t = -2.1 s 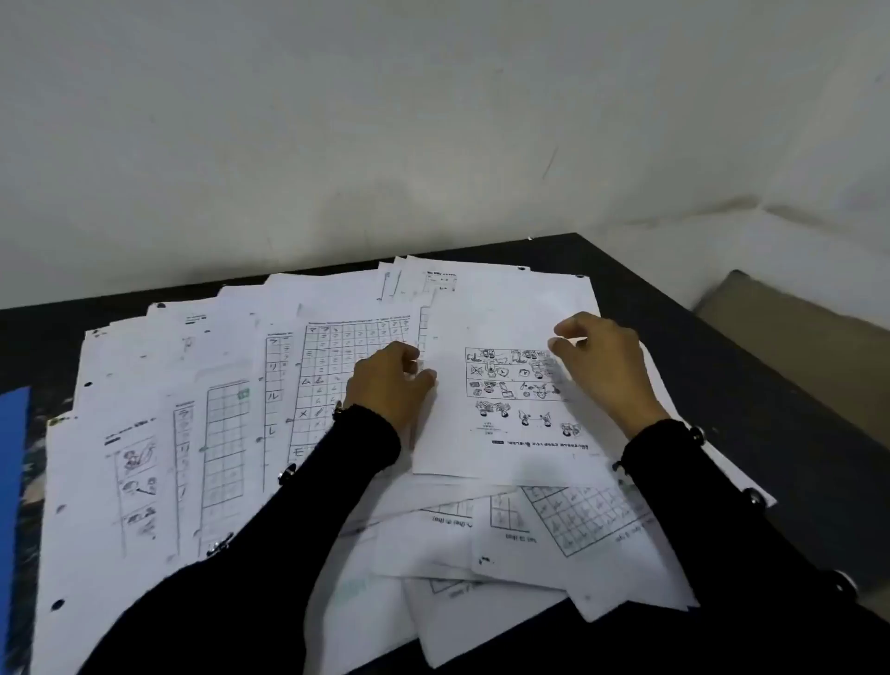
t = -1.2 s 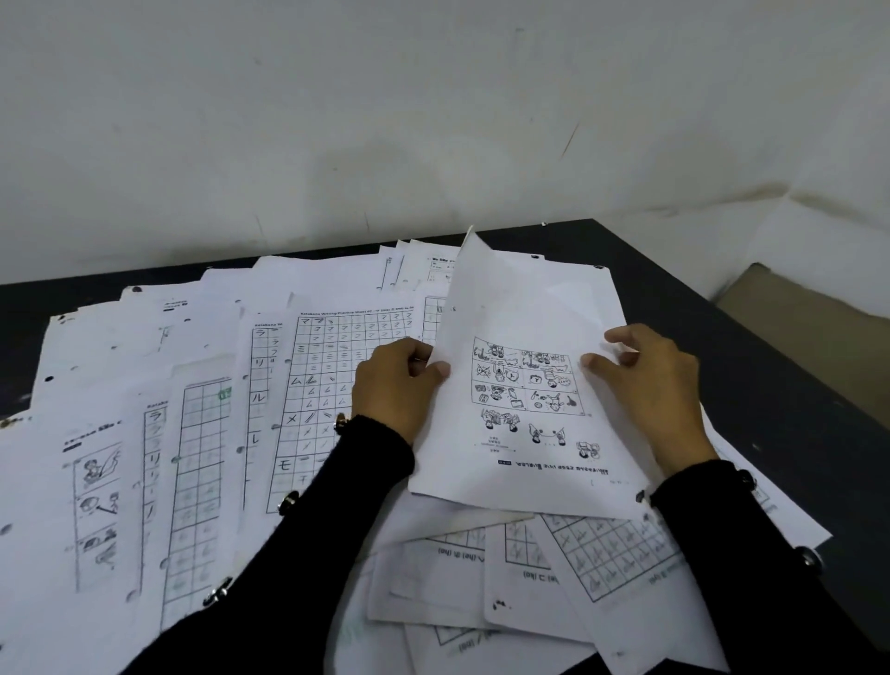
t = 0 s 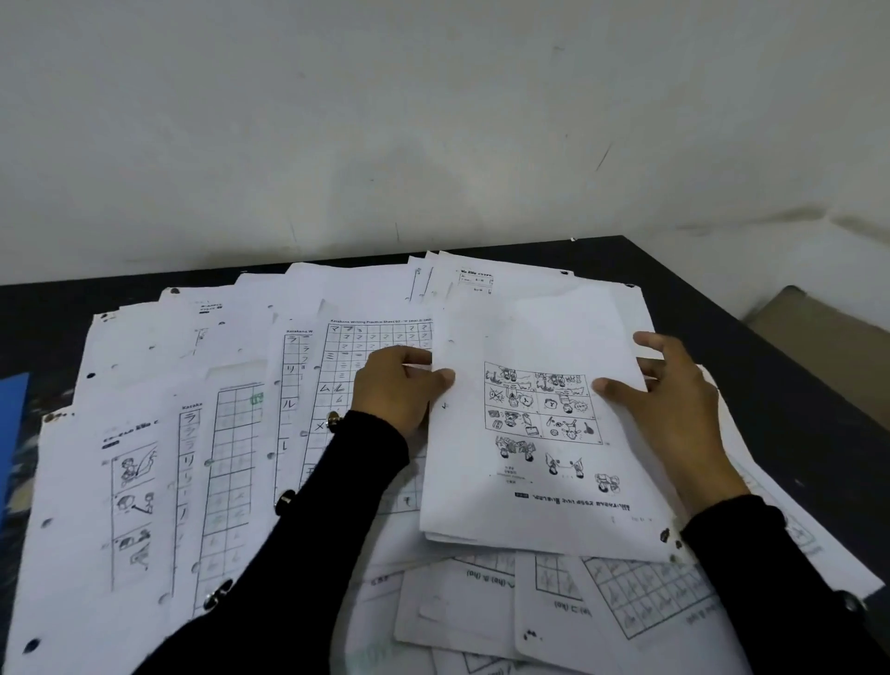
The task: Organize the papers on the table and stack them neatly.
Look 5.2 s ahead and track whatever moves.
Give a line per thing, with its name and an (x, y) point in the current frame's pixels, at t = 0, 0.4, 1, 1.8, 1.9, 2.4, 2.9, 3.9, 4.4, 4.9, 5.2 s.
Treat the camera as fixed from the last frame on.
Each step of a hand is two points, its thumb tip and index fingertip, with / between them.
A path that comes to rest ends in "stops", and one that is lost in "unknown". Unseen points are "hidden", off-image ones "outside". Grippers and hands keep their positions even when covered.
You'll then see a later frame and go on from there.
stack of papers with cartoon worksheet on top: (542, 415) (477, 417) (421, 424) (379, 433) (376, 435) (373, 426) (350, 404) (391, 264) (395, 258) (396, 260) (427, 272)
left hand: (450, 376)/(435, 366) (373, 379)/(368, 377) (318, 376)/(309, 368) (284, 397)/(259, 373) (284, 401)/(254, 370) (279, 388)/(275, 394) (248, 374)/(253, 367) (261, 265)/(234, 244) (257, 259)/(267, 246) (271, 287)/(284, 285) (304, 286)/(318, 280)
right hand: (594, 378)/(631, 333) (538, 379)/(560, 329) (503, 388)/(512, 345) (474, 393)/(471, 359) (474, 395)/(470, 360) (472, 389)/(474, 358) (463, 380)/(470, 350) (482, 267)/(509, 231) (491, 273)/(511, 249) (486, 289)/(489, 269) (533, 277)/(533, 249)

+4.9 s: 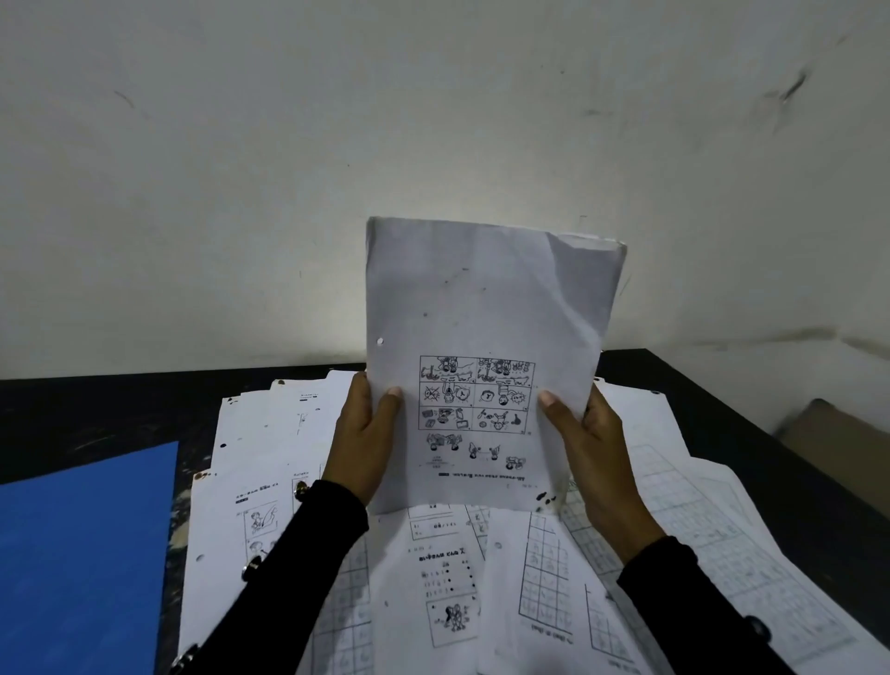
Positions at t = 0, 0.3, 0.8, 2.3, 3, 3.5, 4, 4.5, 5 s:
stack of papers with cartoon worksheet on top: (481, 369) (503, 378) (688, 514) (718, 562) (744, 553) (750, 562) (744, 562) stops
grid worksheet with green stamp: (591, 550) (591, 550) (591, 550) (589, 524) (624, 582) (628, 614) (627, 613) (627, 608) (627, 606)
left hand: (395, 384)/(401, 383) (419, 385)/(427, 381) (519, 443)/(522, 459) (528, 456)/(507, 448) (566, 453)/(559, 449) (591, 471)/(573, 458) (585, 480)/(577, 464) (587, 483)/(578, 461) (590, 483)/(588, 455)
right hand: (544, 392)/(546, 378) (578, 385)/(578, 365) (748, 493)/(730, 483) (784, 538)/(762, 530) (811, 535)/(789, 531) (822, 550)/(802, 541) (818, 548)/(797, 538) stops

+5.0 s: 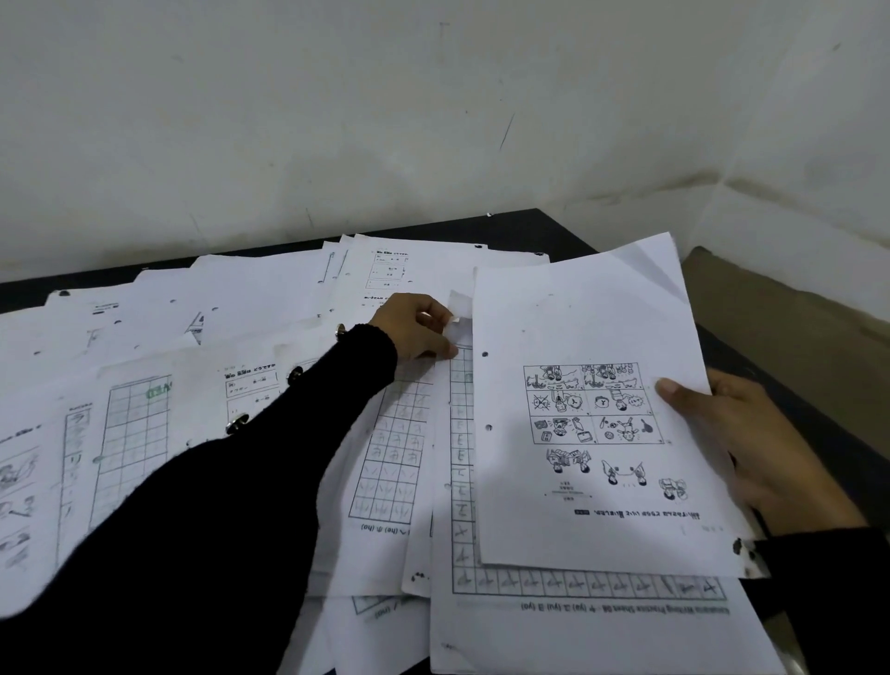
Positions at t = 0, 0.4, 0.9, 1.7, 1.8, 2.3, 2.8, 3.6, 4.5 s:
stack of papers with cartoon worksheet on top: (592, 408) (556, 396) (540, 398) (537, 395) (536, 394) (528, 397) (528, 395) (527, 398) (488, 425)
grid worksheet with green stamp: (460, 484) (422, 452) (413, 453) (410, 458) (405, 458) (395, 459) (395, 456) (399, 458) (467, 613)
left hand: (451, 359)/(449, 329) (404, 341)/(393, 321) (405, 342)/(388, 322) (394, 340)/(377, 340) (389, 340)/(366, 345) (374, 344)/(352, 335) (375, 349)/(359, 328) (390, 346)/(372, 317) (398, 362)/(399, 349)
right hand: (659, 386)/(643, 377) (621, 369)/(608, 361) (603, 371)/(588, 364) (598, 369)/(584, 361) (598, 369)/(584, 360) (587, 368)/(573, 360) (585, 368)/(574, 359) (588, 370)/(575, 362) (554, 382)/(537, 374)

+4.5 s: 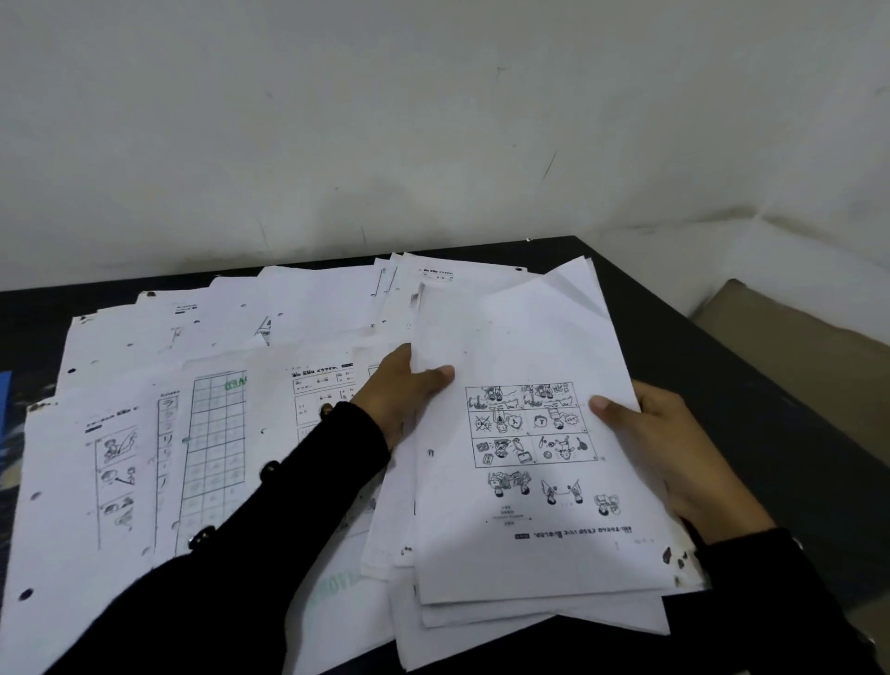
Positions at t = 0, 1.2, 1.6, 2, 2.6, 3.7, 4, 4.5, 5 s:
stack of papers with cartoon worksheet on top: (531, 434) (430, 251) (424, 235) (429, 238) (437, 255) (421, 235) (423, 244) (428, 252) (424, 256)
left hand: (450, 371)/(448, 359) (314, 204)/(310, 189) (311, 190)/(313, 198) (326, 221)/(334, 232) (326, 267)/(333, 272) (282, 78)/outside (274, 70)/outside (303, 156)/(306, 147) (302, 219)/(316, 226)
right hand: (595, 398)/(579, 390) (522, 233)/(537, 212) (523, 214)/(541, 200) (519, 234)/(523, 224) (515, 278)/(518, 270) (545, 129)/outside (553, 115)/(576, 26) (560, 146)/(570, 133) (522, 238)/(515, 224)

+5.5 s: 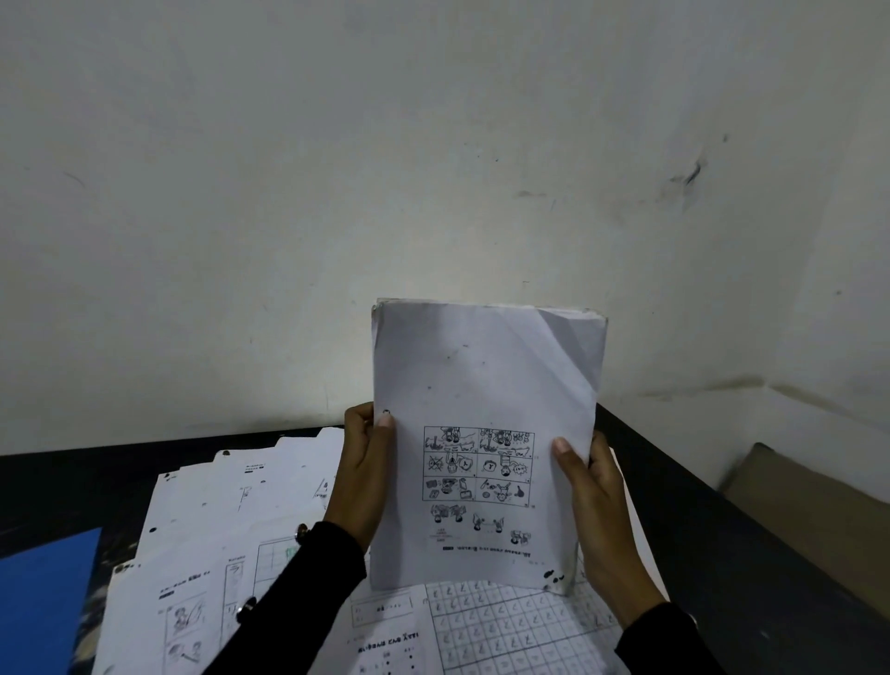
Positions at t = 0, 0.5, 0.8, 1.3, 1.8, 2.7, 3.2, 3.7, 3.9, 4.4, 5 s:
stack of papers with cartoon worksheet on top: (481, 445) (486, 444) (488, 442) (486, 437) (499, 502) (575, 593) (567, 591) (512, 593) (491, 595) (464, 624) (466, 648)
grid writing practice sheet: (517, 630) (517, 630) (517, 630) (517, 630) (517, 630) outside outside outside outside outside hidden
left hand: (388, 412)/(395, 413) (392, 422)/(398, 420) (396, 436)/(403, 435) (400, 443)/(411, 441) (412, 479)/(425, 473) (442, 562)/(400, 548) (425, 549)/(406, 550) (366, 550)/(347, 560) (355, 543)/(341, 553) (350, 514)/(354, 533) (356, 532)/(358, 544)
right hand: (557, 443)/(552, 432) (562, 448)/(557, 437) (561, 457)/(557, 447) (552, 462)/(552, 445) (571, 493)/(558, 471) (632, 584)/(614, 571) (629, 584)/(610, 568) (573, 577)/(556, 562) (550, 580)/(534, 568) (529, 595)/(511, 583) (530, 616)/(508, 600)

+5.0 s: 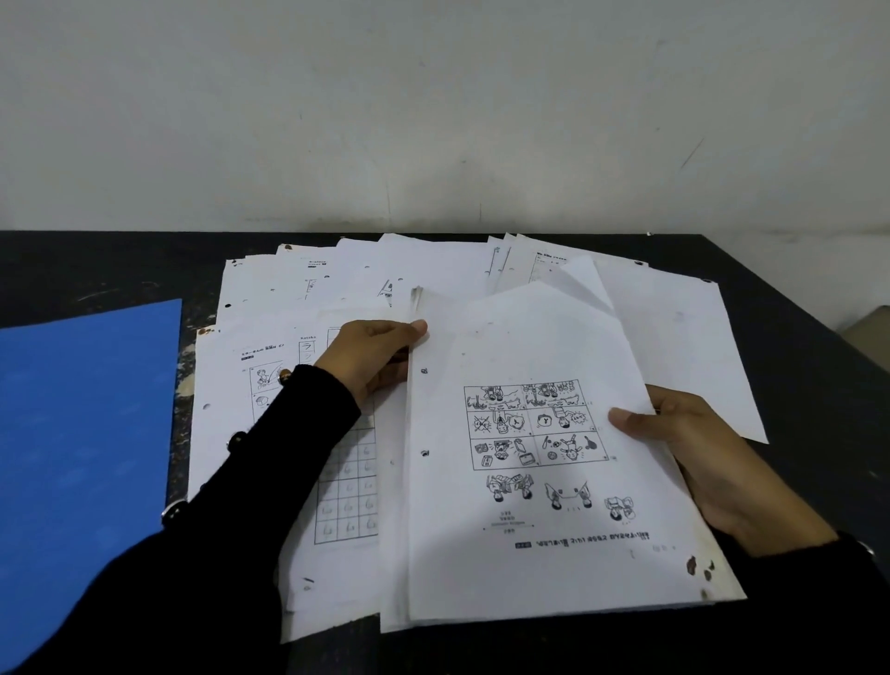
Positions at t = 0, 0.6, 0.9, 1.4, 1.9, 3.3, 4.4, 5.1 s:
stack of papers with cartoon worksheet on top: (535, 438) (530, 432) (538, 383) (520, 242) (537, 228) (553, 370) (557, 378) (556, 378)
picture worksheet with green approved stamp: hidden hidden hidden (501, 467) (501, 467) (501, 467) (410, 428) (401, 445)
left hand: (427, 325)/(428, 337) (429, 322)/(432, 313) (419, 261)/(427, 247) (405, 209)/(414, 186) (414, 217)/(422, 209) (366, 323)/(363, 339) (412, 349)/(395, 348) (407, 370)/(384, 343)
right hand: (610, 420)/(586, 404) (606, 412)/(594, 400) (618, 354)/(638, 323) (623, 260)/(637, 236) (622, 270)/(630, 236) (611, 361)/(596, 349) (617, 368)/(603, 358) (616, 370)/(600, 358)

